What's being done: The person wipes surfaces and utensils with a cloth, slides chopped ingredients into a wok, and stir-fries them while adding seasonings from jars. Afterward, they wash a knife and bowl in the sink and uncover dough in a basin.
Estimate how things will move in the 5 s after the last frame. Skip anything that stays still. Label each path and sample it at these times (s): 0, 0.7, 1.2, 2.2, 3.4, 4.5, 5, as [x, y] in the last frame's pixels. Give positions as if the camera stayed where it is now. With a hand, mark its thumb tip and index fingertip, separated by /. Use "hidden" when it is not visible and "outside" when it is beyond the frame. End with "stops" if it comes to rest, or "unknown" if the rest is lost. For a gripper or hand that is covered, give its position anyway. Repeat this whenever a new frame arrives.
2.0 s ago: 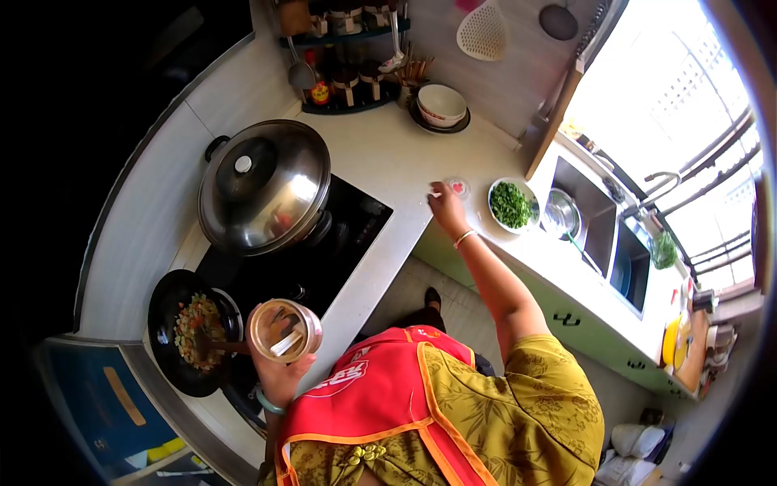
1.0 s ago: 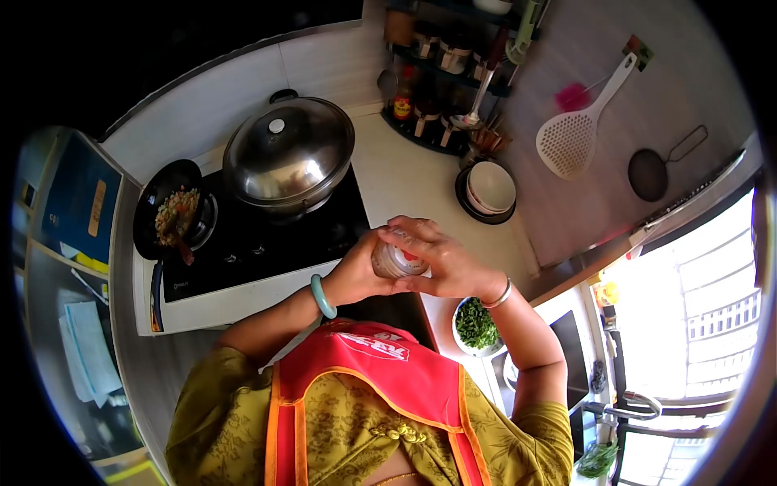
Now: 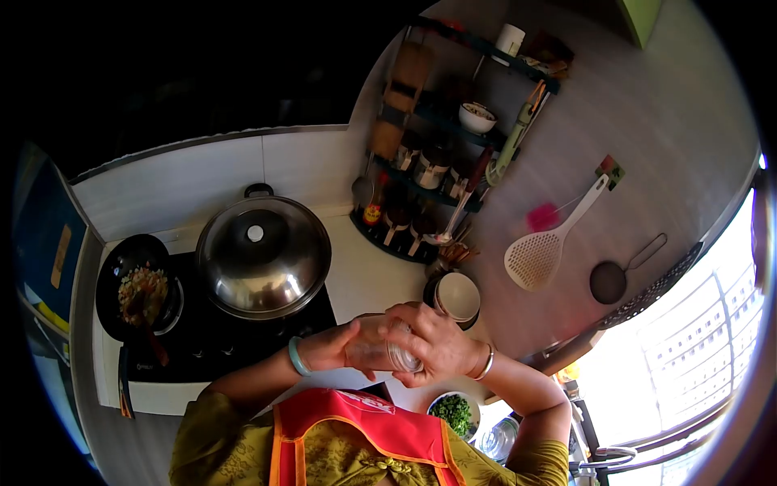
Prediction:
clear seasoning jar: [379, 355] [445, 179] hidden hidden hidden hidden hidden
round jar lid with red mark: [408, 357] [432, 182] hidden hidden hidden hidden hidden
wooden spatula: [148, 334] [148, 334] [148, 334] [148, 334] [109, 273] [128, 274] [118, 287]
left hand: [355, 321]/[389, 319] [369, 318]/[348, 263] [326, 330]/[336, 316] [245, 415]/[247, 403] [125, 391]/[117, 366] stops
right hand: [400, 364]/[388, 320] [451, 170]/[461, 153] [430, 86]/[440, 73] [244, 354]/[235, 344] [113, 288]/[115, 278] [136, 274]/[140, 275] [120, 278]/[126, 282]

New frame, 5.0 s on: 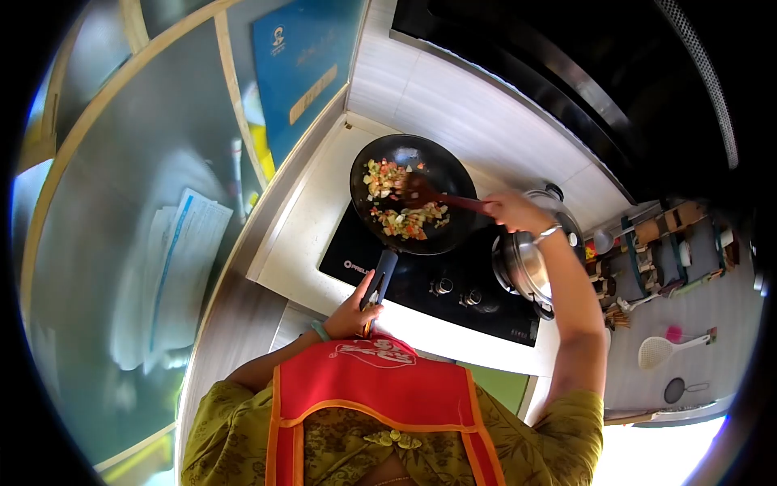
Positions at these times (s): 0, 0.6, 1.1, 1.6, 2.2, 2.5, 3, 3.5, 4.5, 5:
wooden spatula: [447, 199] [475, 208] [426, 179] [480, 219] [457, 198] [475, 214] [458, 179] [481, 227] [481, 222] [454, 239]
right hand: [491, 207]/[485, 212] [511, 203]/[507, 205] [468, 193]/[461, 195] [515, 216]/[513, 212] [489, 207]/[486, 201] [510, 214]/[511, 209] [494, 199]/[487, 187] [520, 226]/[512, 224] [514, 218]/[512, 216] [499, 234]/[495, 236]

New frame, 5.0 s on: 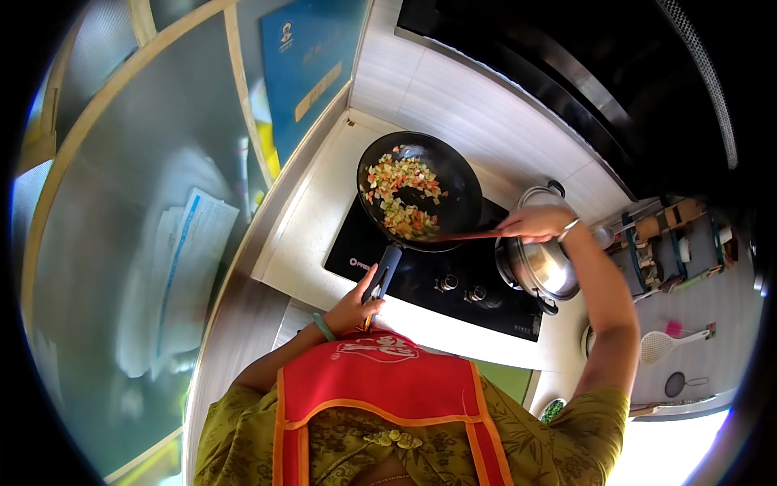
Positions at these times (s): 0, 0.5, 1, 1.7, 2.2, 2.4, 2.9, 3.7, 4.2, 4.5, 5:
wooden spatula: [461, 236] [434, 179] [425, 220] [445, 170] [475, 242] [492, 282] hidden hidden hidden hidden hidden
diced mixed vegetables: [402, 193] [406, 180] [417, 196] [414, 190] [479, 221] [492, 262] hidden hidden hidden hidden hidden
left hand: [385, 305]/[375, 265] [385, 305]/[376, 265] [385, 306]/[376, 266] [387, 307]/[379, 268] [376, 303]/[375, 269] [434, 330]/[443, 303] outside outside outside outside outside
right hand: [505, 231]/[501, 233] [458, 199]/[451, 199] [463, 235]/[455, 229] [471, 188]/[467, 189] [474, 279]/[480, 266] [499, 361]/[495, 364] outside outside unknown

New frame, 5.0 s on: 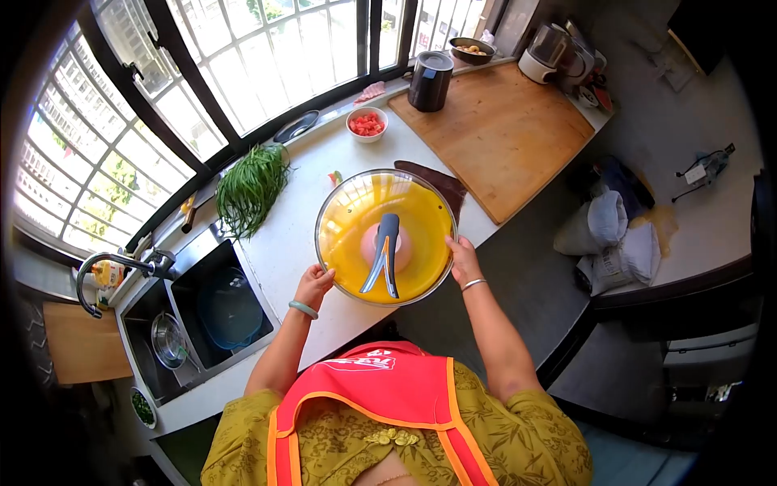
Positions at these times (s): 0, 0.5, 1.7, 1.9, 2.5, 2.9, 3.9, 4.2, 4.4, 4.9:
yellow plastic basin: [385, 239] [303, 259] stops
glass lid with blue handle: [385, 237] [303, 258] [388, 228] [449, 221] [414, 219] stops
pink bowl with white interior: [385, 247] [307, 264] [307, 266] [307, 266] [307, 266] [297, 267] [303, 255] [306, 236] [305, 233] [343, 171]
ball of dough: hidden hidden hidden hidden hidden hidden hidden [303, 265] [301, 254] [315, 255]
left hand: [332, 268]/[331, 265] [263, 304]/[264, 299] [380, 303]/[364, 257] [341, 305]/[331, 275] [294, 311]/[276, 294] [310, 293]/[283, 278] [286, 259]/[292, 266] [289, 264]/[280, 265] [306, 253]/[288, 248] [324, 262]/[299, 249]
right hand: [446, 235]/[442, 232] [356, 239]/[356, 236] [397, 238]/[395, 242] [440, 224]/[440, 227] [401, 202]/[403, 195] [301, 286]/[291, 250] [293, 249]/[297, 228] [296, 214]/[303, 220] [297, 211]/[302, 219] [352, 156]/[330, 164]

